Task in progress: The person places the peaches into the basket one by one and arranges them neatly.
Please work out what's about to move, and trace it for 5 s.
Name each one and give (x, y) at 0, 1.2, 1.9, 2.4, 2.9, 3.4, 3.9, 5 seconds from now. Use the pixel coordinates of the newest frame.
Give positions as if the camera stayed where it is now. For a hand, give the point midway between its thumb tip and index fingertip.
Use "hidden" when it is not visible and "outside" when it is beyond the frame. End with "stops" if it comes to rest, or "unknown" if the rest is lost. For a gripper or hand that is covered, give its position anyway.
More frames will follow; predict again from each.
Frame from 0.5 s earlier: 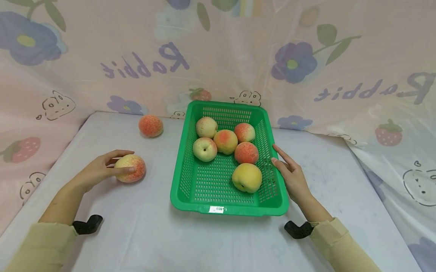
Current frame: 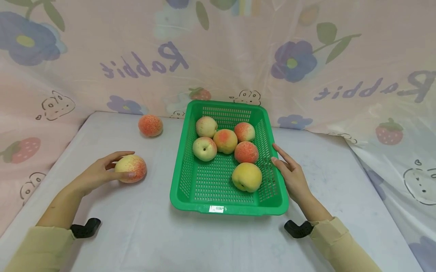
yellow and red speckled peach: (131, 168) (133, 156) (152, 145) (171, 138) (195, 128) (214, 119) (227, 123) (229, 146)
left hand: (133, 164) (135, 152) (156, 141) (177, 133) (200, 124) (220, 114) (233, 119) (236, 142)

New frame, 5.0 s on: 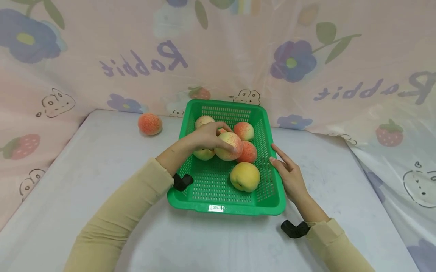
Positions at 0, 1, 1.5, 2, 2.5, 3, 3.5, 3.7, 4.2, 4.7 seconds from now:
yellow and red speckled peach: (228, 146) (225, 163) stops
left hand: (234, 141) (232, 133) (219, 116) (192, 104) (166, 101) (155, 105) (153, 113) (154, 117) (153, 119) (152, 122)

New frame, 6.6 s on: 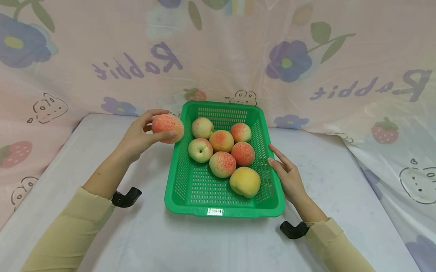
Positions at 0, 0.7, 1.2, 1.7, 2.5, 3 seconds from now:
orange-red peach: (168, 128) (187, 146) (198, 164) (201, 174) stops
left hand: (172, 121) (193, 141) (205, 163) (209, 175) (205, 171) (210, 157)

